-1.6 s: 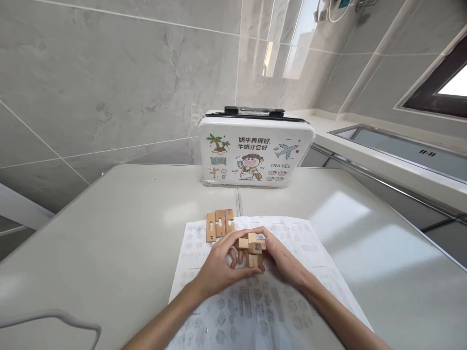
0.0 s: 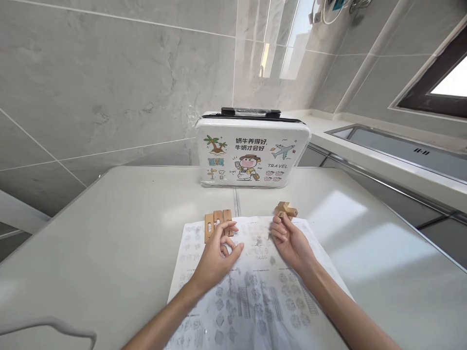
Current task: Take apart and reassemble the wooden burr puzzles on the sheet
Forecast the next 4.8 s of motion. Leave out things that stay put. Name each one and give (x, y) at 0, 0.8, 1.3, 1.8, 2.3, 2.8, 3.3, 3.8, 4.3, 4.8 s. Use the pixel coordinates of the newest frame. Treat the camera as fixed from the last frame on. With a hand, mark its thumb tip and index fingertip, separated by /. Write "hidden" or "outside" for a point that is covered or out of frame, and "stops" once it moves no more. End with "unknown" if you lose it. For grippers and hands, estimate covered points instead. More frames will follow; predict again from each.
flat wooden piece with closed slot: (209, 227) (209, 227) (209, 227) (209, 227) (209, 223) (209, 220) (225, 231) (226, 236) (225, 234) (227, 227)
flat notched wooden piece: (218, 219) (218, 219) (218, 219) (218, 219) (218, 219) (221, 219) (239, 231) (239, 239) stops
flat wooden piece with C-shaped notch: (227, 216) (227, 216) (227, 216) (227, 216) (227, 216) (232, 222) (251, 234) (254, 238) (254, 236) (265, 228)
left hand: (244, 243)/(237, 225) (243, 243)/(240, 231) (243, 242)/(241, 231) (238, 239)/(240, 237) (228, 234)/(225, 222) (231, 238)/(229, 217) (242, 256)/(245, 226) (226, 235)/(221, 235) (225, 231)/(222, 238) (227, 225)/(226, 237)
right hand: (280, 215)/(284, 219) (289, 213)/(290, 217) (291, 211)/(290, 216) (267, 219)/(269, 229) (258, 225)/(259, 236) (255, 226)/(256, 236) (254, 228)/(254, 236) (246, 249)/(249, 224) (247, 251)/(251, 224) (264, 230)/(253, 226)

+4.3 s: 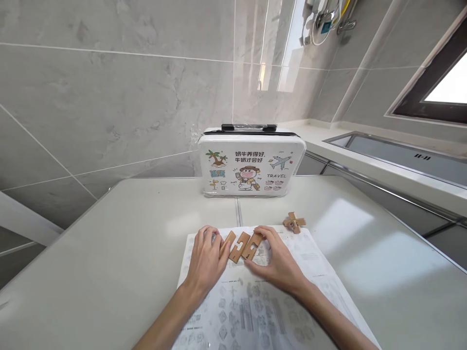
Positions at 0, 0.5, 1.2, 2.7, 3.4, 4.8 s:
flat wooden piece with closed slot: (228, 244) (229, 236) (240, 241) (251, 250) (243, 241) (248, 241)
flat wooden piece with C-shaped notch: (252, 246) (260, 238) (258, 251) (257, 263) (247, 256) (251, 256)
left hand: (228, 241)/(225, 247) (230, 235)/(229, 247) (237, 243)/(246, 237) (246, 264)/(257, 239) (235, 250)/(245, 231) (237, 257)/(252, 235)
right hand: (250, 260)/(253, 233) (265, 240)/(255, 236) (256, 251)/(248, 260) (250, 262)/(253, 284) (249, 261)/(252, 275) (248, 258)/(259, 276)

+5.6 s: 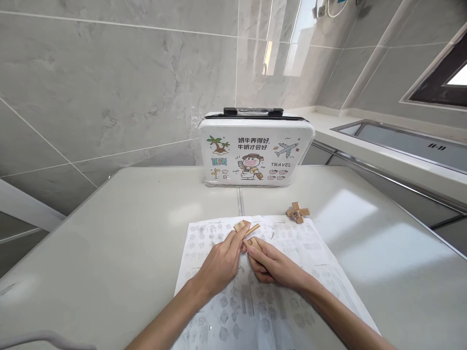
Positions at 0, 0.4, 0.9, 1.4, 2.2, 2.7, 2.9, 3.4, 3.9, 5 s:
flat wooden piece with closed slot: (251, 230) (251, 230) (236, 219) (240, 221) (250, 229) (249, 232) (246, 236) (243, 240) (242, 241) (237, 243)
flat notched wooden piece: (242, 227) (242, 227) (240, 241) (243, 244) (258, 224) (257, 228) (255, 232) (254, 235) (254, 236) (248, 242)
flat wooden piece with C-shaped notch: (252, 244) (253, 244) (241, 230) (243, 234) (249, 243) (249, 243) (250, 246) stops
left hand: (240, 246)/(254, 225) (240, 245)/(253, 224) (229, 230)/(235, 214) (232, 231)/(239, 216) (237, 244)/(251, 225) (233, 247)/(252, 227) (240, 245)/(249, 226) (255, 258)/(244, 222) (255, 259)/(245, 223) (253, 256)/(241, 220)
right hand: (248, 245)/(260, 263) (248, 245)/(256, 263) (248, 249)/(246, 228) (245, 252)/(242, 233) (267, 221)/(251, 222) (262, 229)/(254, 225) (257, 237)/(251, 228) (258, 235)/(251, 233) (254, 243)/(248, 234) (264, 227)/(251, 234)

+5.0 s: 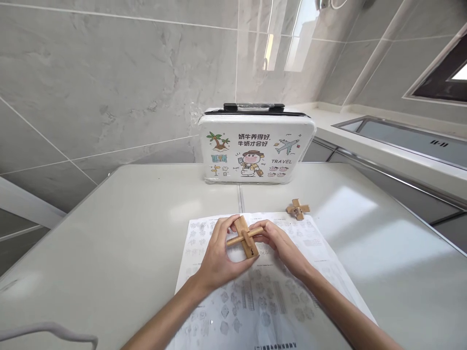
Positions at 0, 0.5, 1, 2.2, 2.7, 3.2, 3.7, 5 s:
flat wooden piece with closed slot: (237, 239) (239, 227) (276, 210) (272, 207) stops
flat notched wooden piece: (248, 238) (247, 224) (282, 208) stops
flat wooden piece with C-shaped notch: (249, 246) (247, 229) (282, 213) stops
left hand: (253, 252)/(241, 217) (250, 241)/(232, 207) (241, 236)/(235, 215) (232, 235)/(216, 241) (228, 236)/(213, 239) (227, 234)/(211, 239) stops
right hand: (264, 223)/(251, 231) (252, 236)/(250, 246) (273, 214)/(272, 216) (259, 223)/(260, 234) (255, 226)/(257, 236) (252, 234)/(249, 240) (252, 236)/(248, 241) (255, 231)/(253, 238)

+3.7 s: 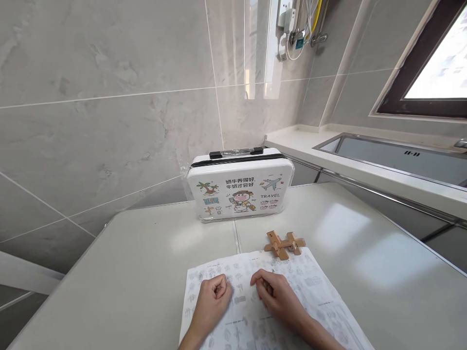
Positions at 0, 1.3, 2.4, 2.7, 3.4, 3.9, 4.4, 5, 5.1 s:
right hand: (256, 284)/(253, 291) (259, 279)/(258, 287) (260, 279)/(257, 288) (259, 280)/(257, 288) (260, 279)/(257, 288) (260, 280)/(257, 288) (266, 271)/(263, 279) (312, 237)/(309, 237) (309, 236)/(307, 239)

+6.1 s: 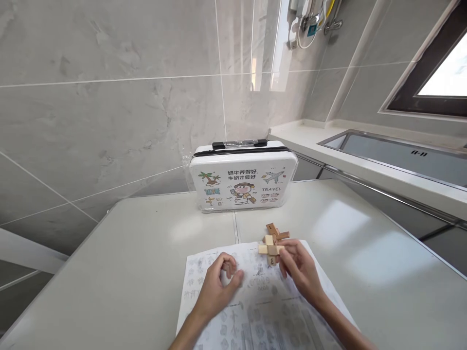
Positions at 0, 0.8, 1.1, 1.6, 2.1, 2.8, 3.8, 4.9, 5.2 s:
chunky wooden burr puzzle: (270, 250) (248, 267) (248, 271) (247, 271) (248, 266) (248, 268) (250, 269) (247, 268) (245, 258)
left hand: (242, 270)/(236, 270) (258, 283)/(249, 253) (259, 289)/(252, 257) (255, 283)/(248, 257) (258, 286)/(244, 248) (256, 281)/(242, 250) (259, 288)/(245, 253) (255, 277)/(242, 249) (240, 262)/(230, 243)
right hand: (282, 249)/(279, 249) (256, 272)/(252, 266) (255, 275)/(254, 271) (256, 274)/(257, 274) (256, 273)/(258, 276) (261, 272)/(259, 262) (260, 273)/(257, 276) (259, 268)/(257, 279) (263, 259)/(262, 272)

